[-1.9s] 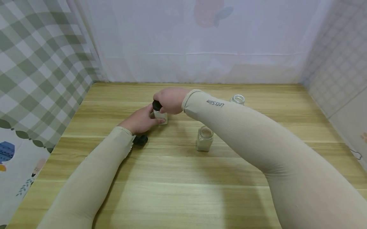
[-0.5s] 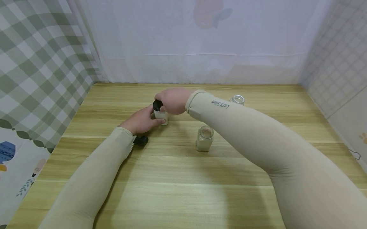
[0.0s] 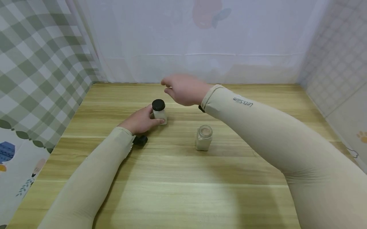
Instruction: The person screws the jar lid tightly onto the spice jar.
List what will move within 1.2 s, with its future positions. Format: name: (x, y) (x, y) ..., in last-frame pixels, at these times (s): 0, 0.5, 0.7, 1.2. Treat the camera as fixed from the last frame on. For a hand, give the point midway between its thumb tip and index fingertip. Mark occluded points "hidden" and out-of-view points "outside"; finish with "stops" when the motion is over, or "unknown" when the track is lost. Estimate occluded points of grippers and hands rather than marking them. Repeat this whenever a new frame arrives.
right hand: (166, 88) (185, 74) (197, 70) (223, 66)

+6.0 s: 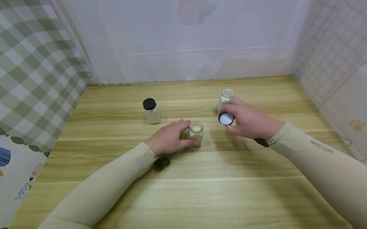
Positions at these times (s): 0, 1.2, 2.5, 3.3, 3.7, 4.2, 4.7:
black jar lid: (227, 119) (207, 120) (204, 121) (199, 125) stops
right hand: (229, 121) (211, 122) (205, 123) (200, 128) (199, 128) (197, 131) (198, 131)

